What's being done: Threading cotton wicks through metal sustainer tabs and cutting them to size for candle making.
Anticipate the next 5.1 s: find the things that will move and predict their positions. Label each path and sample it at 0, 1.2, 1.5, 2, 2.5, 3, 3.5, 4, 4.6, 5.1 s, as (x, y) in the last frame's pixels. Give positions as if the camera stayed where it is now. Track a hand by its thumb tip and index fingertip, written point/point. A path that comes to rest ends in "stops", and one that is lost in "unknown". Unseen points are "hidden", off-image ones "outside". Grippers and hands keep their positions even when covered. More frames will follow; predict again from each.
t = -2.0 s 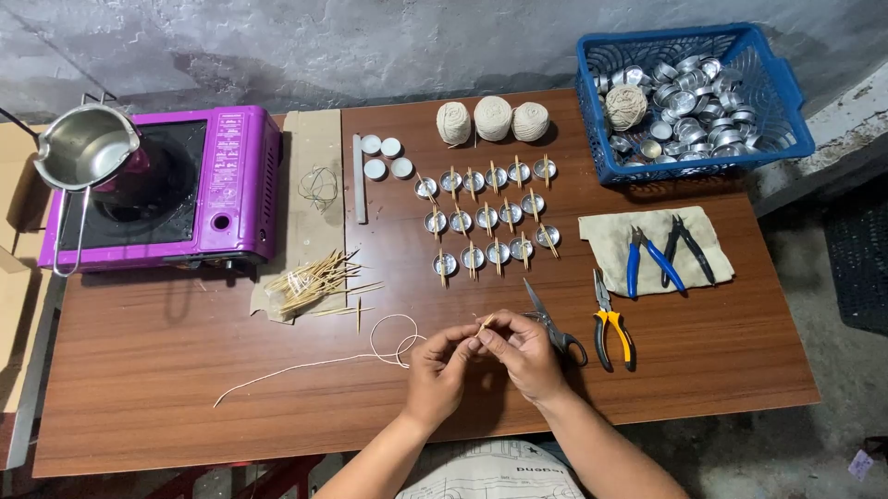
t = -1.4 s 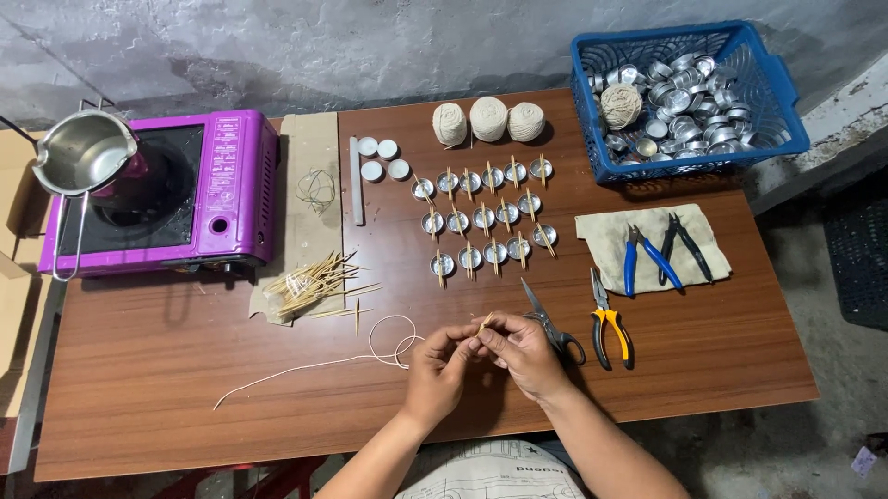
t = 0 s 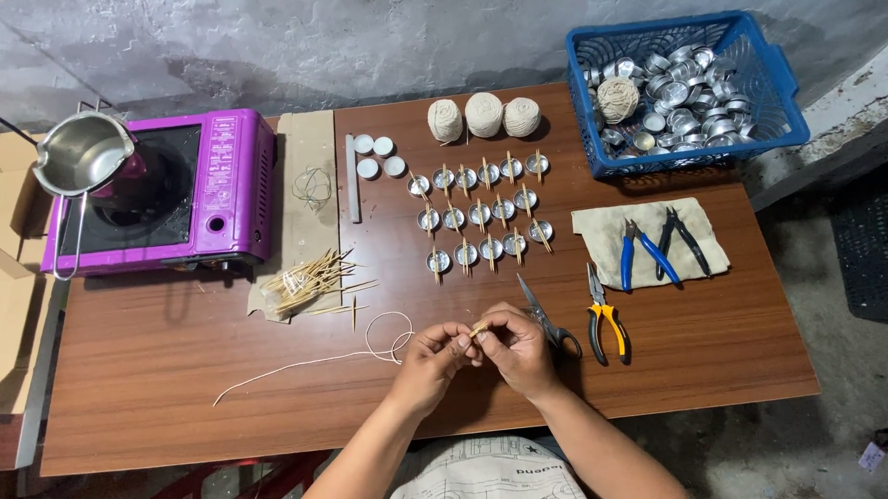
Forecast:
toothpick wick holder with cotton wick: (476, 333) (466, 350) (469, 341) (468, 333) (470, 334) (463, 342) (462, 337) (463, 338) (465, 332) (468, 342)
left hand: (467, 340)/(473, 339) (459, 325)/(460, 319) (442, 354)/(466, 340) (467, 355)/(460, 333) (473, 347)/(467, 338) (453, 331)/(454, 326) (463, 345)/(461, 327) (474, 365)/(460, 341) (470, 355)/(470, 352) (452, 323)/(461, 320)

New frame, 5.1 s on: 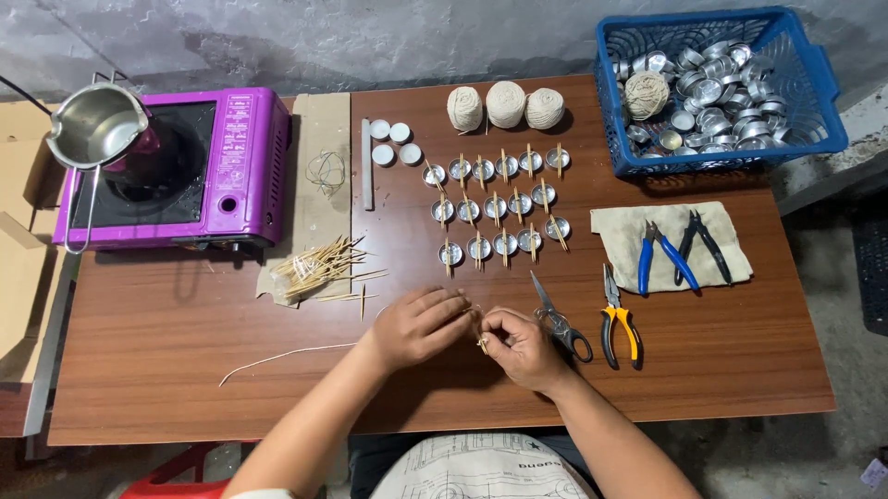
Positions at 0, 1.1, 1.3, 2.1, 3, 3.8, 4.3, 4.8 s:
toothpick wick holder with cotton wick: (481, 341) (477, 331) (473, 330) (464, 325) stops
black-handled scissors: (559, 323) (559, 323) (559, 323) (559, 322) (520, 405) (510, 400) stops
left hand: (466, 322)/(475, 319) (478, 353)/(472, 341) (474, 350)/(474, 338) (465, 348)/(464, 335) stops
right hand: (478, 333)/(481, 338) (485, 330)/(485, 327) (483, 335)/(483, 325) (562, 358)/(571, 317) (518, 431)/(502, 388) (500, 412)/(487, 383) stops

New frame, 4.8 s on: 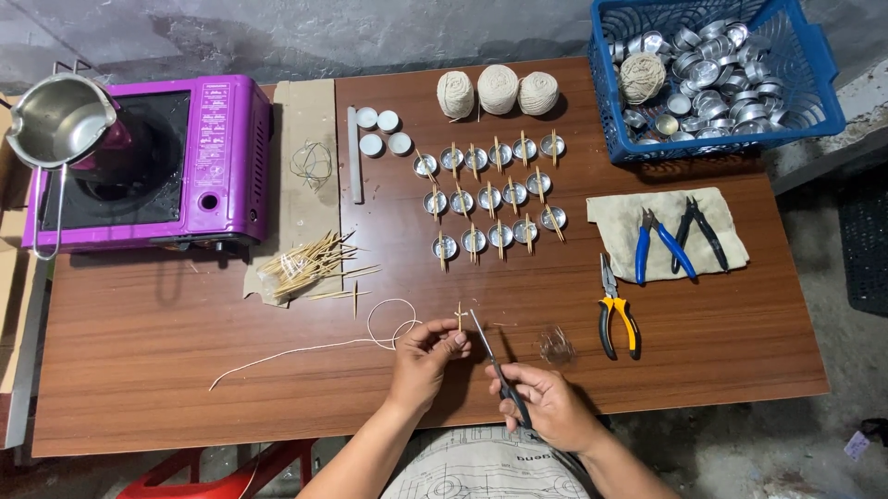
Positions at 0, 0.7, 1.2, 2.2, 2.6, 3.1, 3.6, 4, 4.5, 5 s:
toothpick wick holder with cotton wick: (459, 317) (452, 316) (456, 314) (449, 320) (456, 329) (467, 339) (474, 351) stops
black-handled scissors: (506, 387) (549, 305) stops
yellow and black needle-nose pliers: (613, 304) (613, 304) (613, 304) (611, 303) (613, 309) (555, 367) (538, 376) stops
left hand: (460, 339)/(459, 325) (454, 339)/(452, 321) (458, 338)/(455, 321) (452, 345)/(451, 327) (459, 355)/(457, 336) (466, 367)/(465, 345) (471, 369)/(472, 355) (472, 370)/(473, 358) (472, 368)/(473, 356) (470, 361)/(471, 353)
right hand: (497, 405)/(485, 372) (554, 334)/(546, 297) (557, 330)/(544, 294) (596, 330)/(619, 295) (598, 334)/(630, 302) (565, 381)/(551, 383) (553, 390)/(562, 395) (554, 390)/(557, 397) (549, 391)/(536, 397) (543, 383)/(519, 365)

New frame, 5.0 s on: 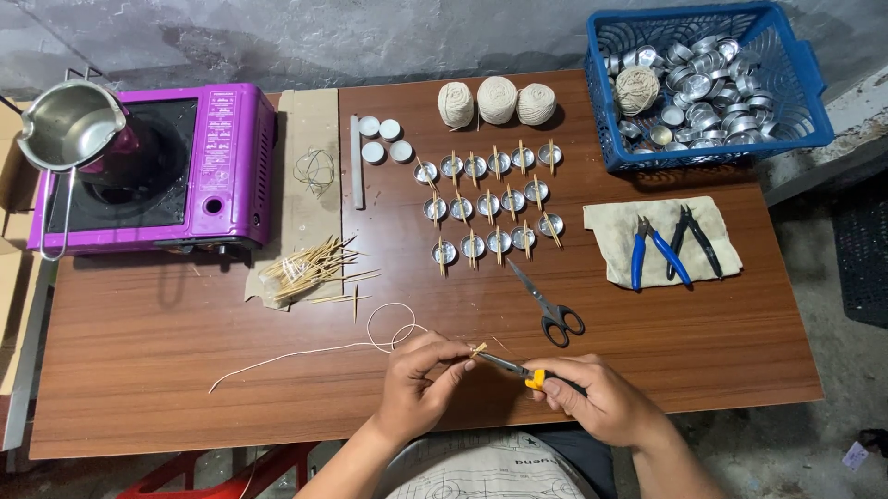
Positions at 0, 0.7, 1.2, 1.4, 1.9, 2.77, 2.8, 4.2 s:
toothpick wick holder with cotton wick: (477, 351) (466, 353) (463, 342) (463, 336) (466, 328) (460, 341) (459, 340) (460, 330)
yellow and black needle-nose pliers: (536, 378) (522, 378) (516, 372) (520, 366) (518, 364) (510, 371) stops
left hand: (472, 362)/(473, 354) (455, 345)/(462, 326) (462, 343)/(468, 333) (452, 351)/(466, 348) (467, 356)/(465, 334) (443, 342)/(444, 315) (446, 344)/(442, 309) (466, 341)/(463, 343)
right hand: (543, 385)/(520, 367) (527, 384)/(510, 384) (518, 384)/(505, 356) (523, 376)/(509, 355) (515, 376)/(513, 345) (516, 383)/(501, 361) (515, 382)/(501, 360) (509, 376)/(498, 352)

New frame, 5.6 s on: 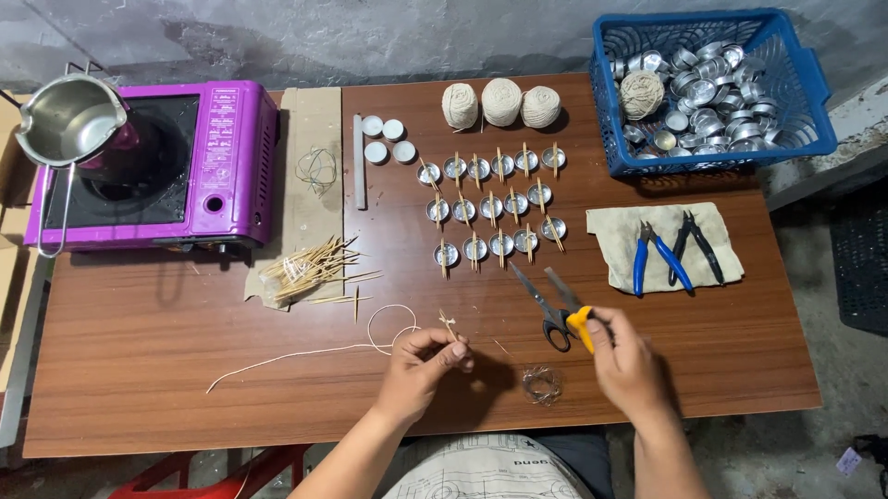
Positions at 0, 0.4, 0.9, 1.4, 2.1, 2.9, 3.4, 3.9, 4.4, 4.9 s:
toothpick wick holder with cotton wick: (448, 326) (457, 335) (465, 339) (489, 358) (489, 353) stops
yellow and black needle-nose pliers: (581, 319) (605, 307) stops
left hand: (462, 349)/(464, 349) (471, 355)/(473, 358) (472, 358)/(474, 357) (490, 371)/(484, 380) (495, 375)/(493, 385) (487, 367)/(481, 375) (488, 372)/(488, 373) (479, 365)/(473, 372) (473, 362)/(464, 370) (474, 362)/(469, 360)
right hand: (593, 327)/(591, 317) (611, 315)/(615, 307) (606, 316)/(613, 302) (492, 371)/(481, 362) (488, 360)/(489, 375) (495, 352)/(491, 349) (498, 348)/(494, 348) (484, 351)/(488, 347) (501, 351)/(502, 349) (490, 353)/(488, 344)

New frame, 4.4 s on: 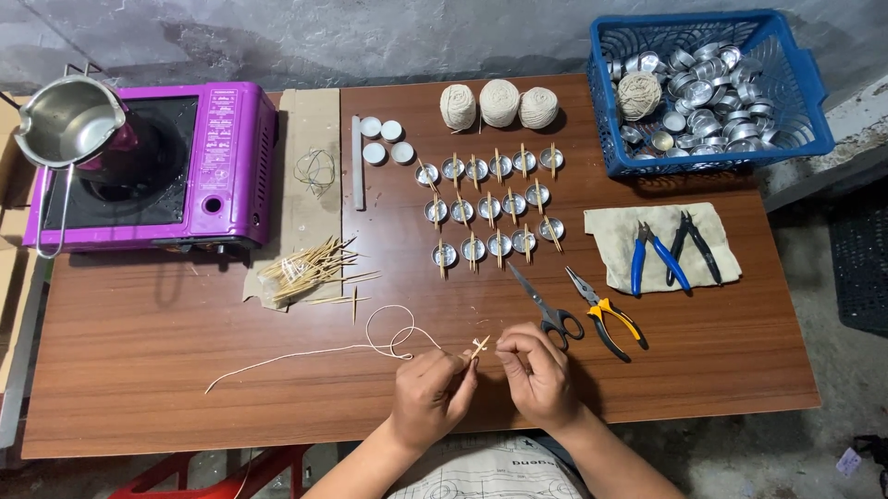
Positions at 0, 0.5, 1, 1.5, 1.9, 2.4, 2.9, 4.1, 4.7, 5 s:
toothpick wick holder with cotton wick: (479, 349) (484, 352) (489, 352) (489, 351) (493, 363) (472, 336) (475, 340) (477, 340) (476, 339) (467, 309)
aluminium tealight cup: hidden hidden hidden hidden hidden hidden hidden (578, 173) (564, 191) (562, 191)
left hand: (474, 364)/(465, 372) (475, 364)/(470, 362) (476, 363)/(473, 363) (474, 359)/(470, 364) (485, 378)/(487, 381) (467, 353)/(465, 357) (470, 356)/(469, 358) (473, 355)/(469, 359) (472, 355)/(470, 357) (468, 329)/(470, 326)
right hand: (502, 353)/(502, 351) (491, 355)/(489, 345) (497, 351)/(494, 354) (494, 352)/(489, 352) (497, 355)/(496, 362) (690, 155)/(687, 155) (691, 129)/(704, 112) (588, 185)/(579, 177) (565, 208)/(568, 184) (513, 314)/(507, 302)

